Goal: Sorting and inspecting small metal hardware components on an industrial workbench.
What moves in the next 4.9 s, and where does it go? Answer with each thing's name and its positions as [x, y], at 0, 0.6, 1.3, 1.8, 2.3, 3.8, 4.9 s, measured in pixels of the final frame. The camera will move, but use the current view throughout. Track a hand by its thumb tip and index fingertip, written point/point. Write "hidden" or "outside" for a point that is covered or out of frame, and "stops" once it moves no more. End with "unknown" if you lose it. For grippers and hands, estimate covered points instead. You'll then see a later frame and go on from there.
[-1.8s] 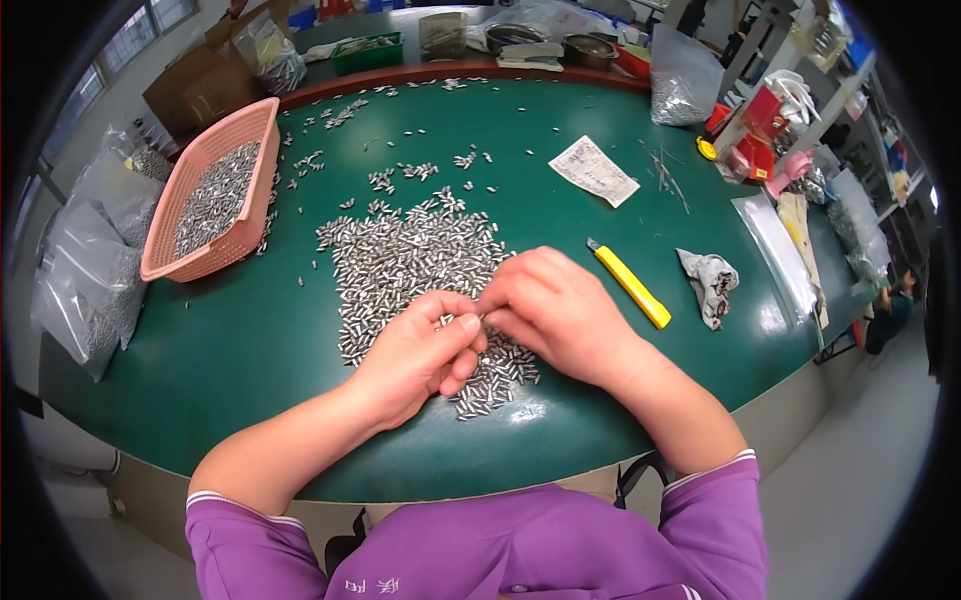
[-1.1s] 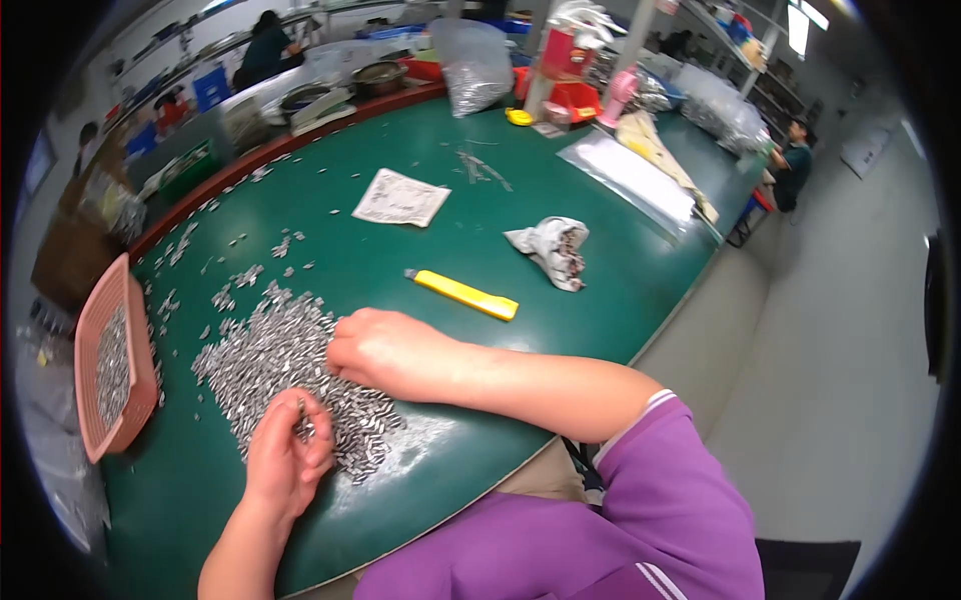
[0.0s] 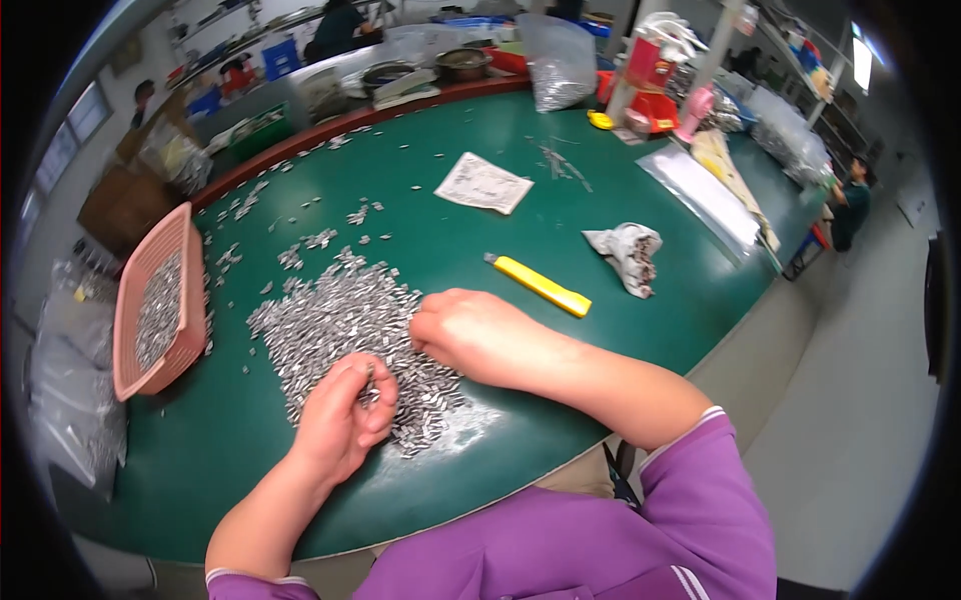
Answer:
left hand: [362, 363]/[378, 372] [376, 360]/[389, 366] [385, 360]/[393, 358] [376, 360]/[396, 365] [387, 373]/[395, 363] [383, 367]/[393, 360] [383, 369]/[390, 358]
right hand: [432, 347]/[429, 342] [422, 321]/[407, 302] [396, 352]/[367, 336] [435, 353]/[426, 342] [411, 356]/[381, 329] [404, 364]/[374, 332] [400, 369]/[387, 349]

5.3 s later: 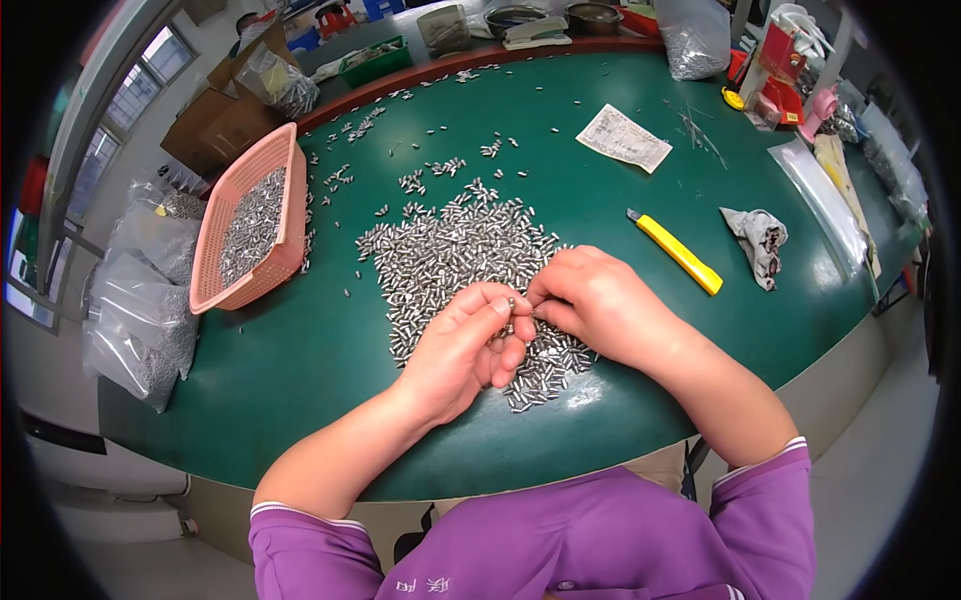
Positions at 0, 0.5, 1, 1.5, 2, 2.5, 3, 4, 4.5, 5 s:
handful of small silver metal parts: [505, 325] [492, 331] [484, 330] [484, 333] [500, 337] [497, 327] [494, 317] [491, 325] [490, 328] [483, 325]
left hand: [504, 299]/[520, 304] [487, 309]/[504, 302] [482, 300]/[496, 307] [480, 301]/[495, 311] [499, 312]/[511, 309] [500, 305]/[506, 305] [513, 316]/[518, 299] [488, 303]/[497, 301] [484, 298]/[495, 300] [478, 293]/[495, 302]
right hand: [549, 311]/[546, 300] [519, 310]/[517, 297] [529, 306]/[525, 281] [525, 312]/[529, 295] [515, 312]/[518, 301] [519, 324]/[514, 307] [528, 314]/[523, 298] [524, 310]/[513, 293] [525, 310]/[519, 293] [536, 304]/[530, 279]

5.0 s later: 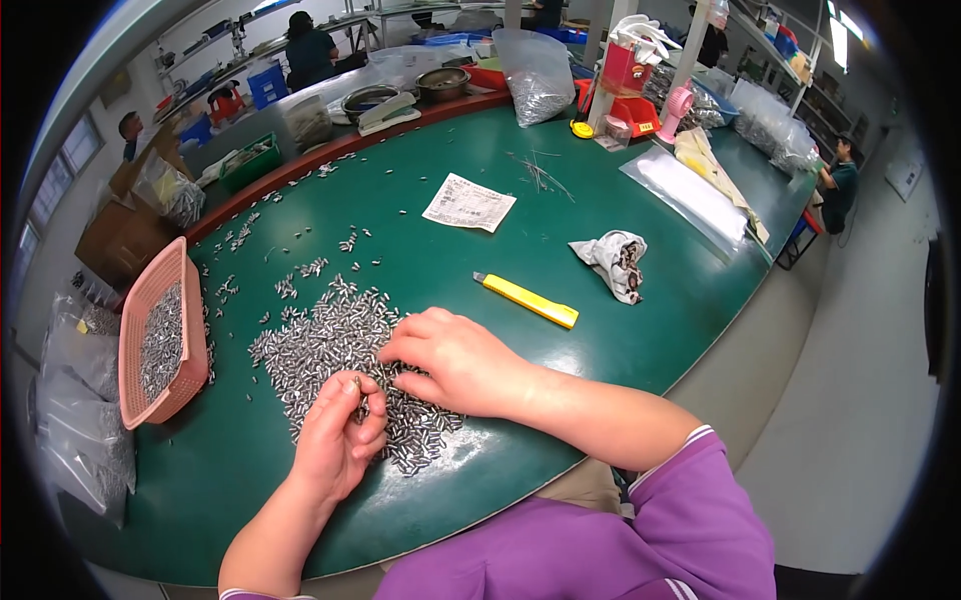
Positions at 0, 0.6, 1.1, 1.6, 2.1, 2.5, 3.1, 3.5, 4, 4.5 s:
handful of small silver metal parts: [360, 406] [364, 409] [371, 408] [364, 396] [376, 410] [371, 407] [372, 412] stops
left hand: [350, 380]/[366, 385] [356, 385]/[368, 387] [365, 384]/[382, 384] [376, 385]/[385, 381] [368, 382]/[387, 385] [358, 380]/[380, 378] [365, 382]/[381, 384] [374, 385]/[386, 385] [376, 386]/[390, 391] [367, 383]/[390, 384]
right hand: [402, 378]/[391, 358] [402, 381]/[396, 371] [399, 356]/[390, 352] [402, 368]/[390, 359] [418, 362]/[411, 356] [458, 365]/[442, 346] [426, 362]/[416, 350] [412, 363]/[394, 344] [427, 361]/[411, 352] [431, 375]/[423, 367]

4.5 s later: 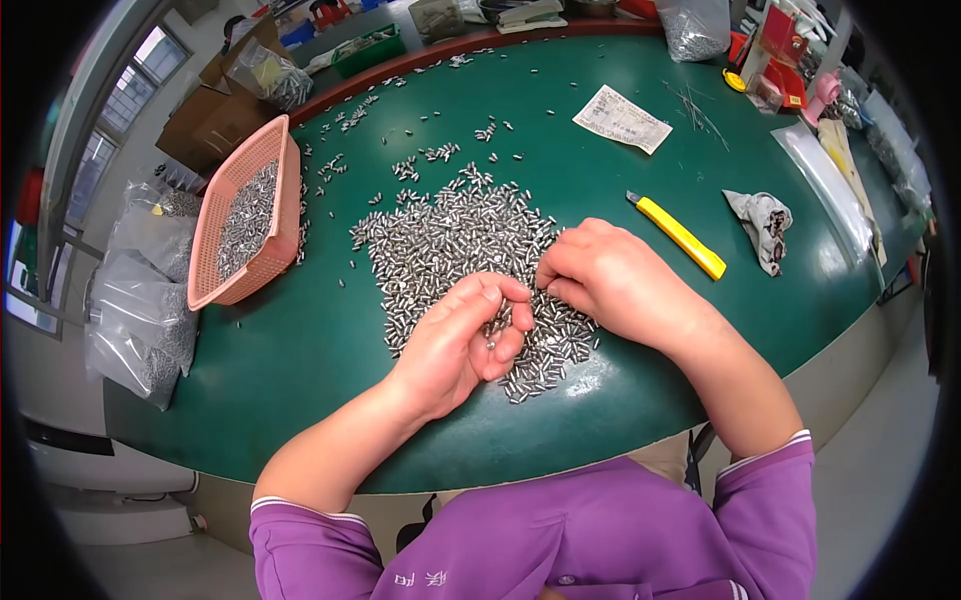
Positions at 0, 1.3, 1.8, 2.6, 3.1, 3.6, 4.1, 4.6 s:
left hand: [495, 286]/[520, 292] [500, 289]/[519, 295] [499, 289]/[514, 291] [509, 298]/[517, 293] [513, 299]/[526, 301] [502, 287]/[525, 302] [497, 290]/[517, 302] [488, 285]/[505, 293]
right hand: [563, 292]/[557, 281] [558, 293]/[556, 276] [558, 285]/[557, 276] [542, 282]/[543, 273] [537, 279]/[530, 270] [543, 284]/[519, 274] [539, 292]/[515, 279] [597, 213]/[586, 187]

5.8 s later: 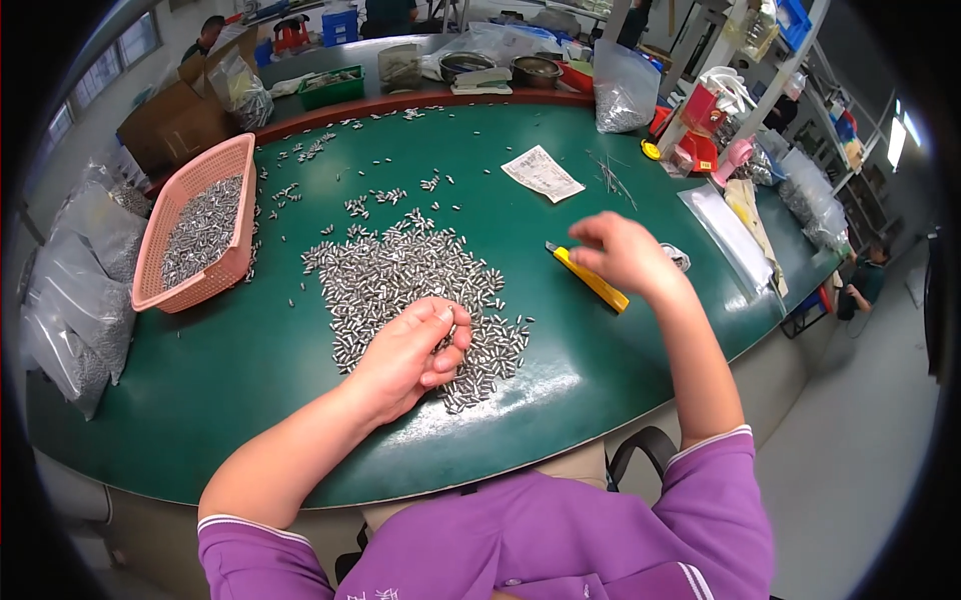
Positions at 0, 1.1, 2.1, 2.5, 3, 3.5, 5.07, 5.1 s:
crumpled stained white rag: [676, 258] [667, 261] [498, 214] [551, 214] [639, 263] [710, 311] [680, 265] [680, 265]
handful of small silver metal parts: [446, 337] [445, 340] [444, 341] [439, 346] [438, 350] [430, 351] [459, 354] [458, 355]
left hand: [451, 310]/[464, 320] [449, 312]/[462, 321] [445, 316]/[461, 325] [442, 319]/[456, 327] [441, 324]/[452, 330] [435, 319]/[447, 328] [463, 328]/[475, 339] [463, 329]/[475, 339]
right hand: [579, 254]/[578, 230] [658, 268]/[661, 245] [505, 225]/[496, 208] [555, 221]/[552, 214] [594, 213]/[592, 207] [700, 322]/[706, 309] [469, 204]/[462, 198] [469, 205]/[463, 199]

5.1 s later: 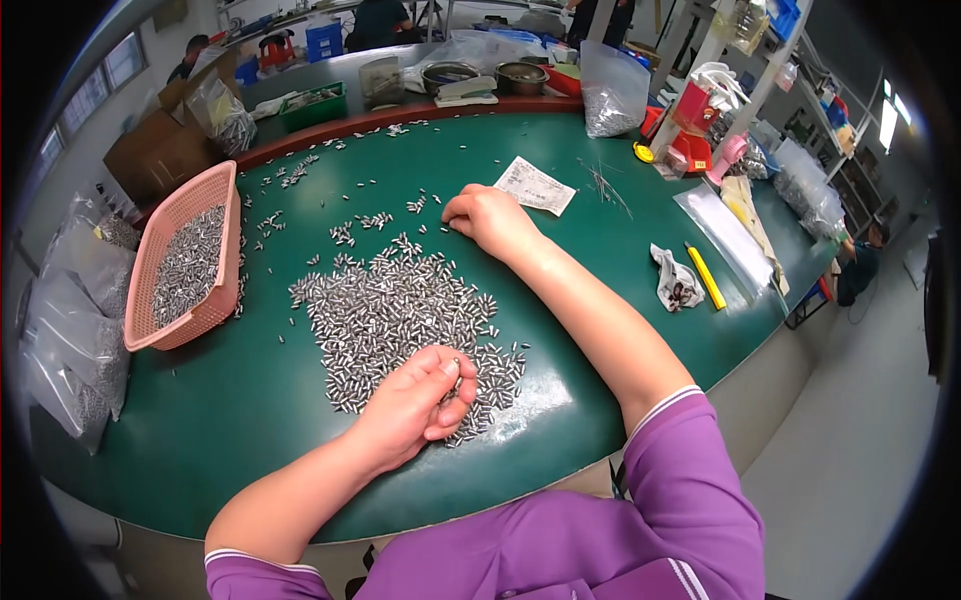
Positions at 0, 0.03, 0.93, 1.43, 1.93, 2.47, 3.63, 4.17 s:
crumpled stained white rag: [676, 280] [676, 280] [676, 280] [676, 280] [676, 280] hidden [612, 242] [704, 326]
white printed paper slip: [535, 186] [535, 186] [535, 186] [514, 189] [503, 192] stops
right hand: [456, 226]/[449, 220] [456, 227]/[449, 221] [618, 195]/[613, 190] [542, 206]/[532, 197] [543, 184]/[541, 163] [598, 186]/[599, 163] [633, 267]/[618, 240] [714, 346]/[713, 325]

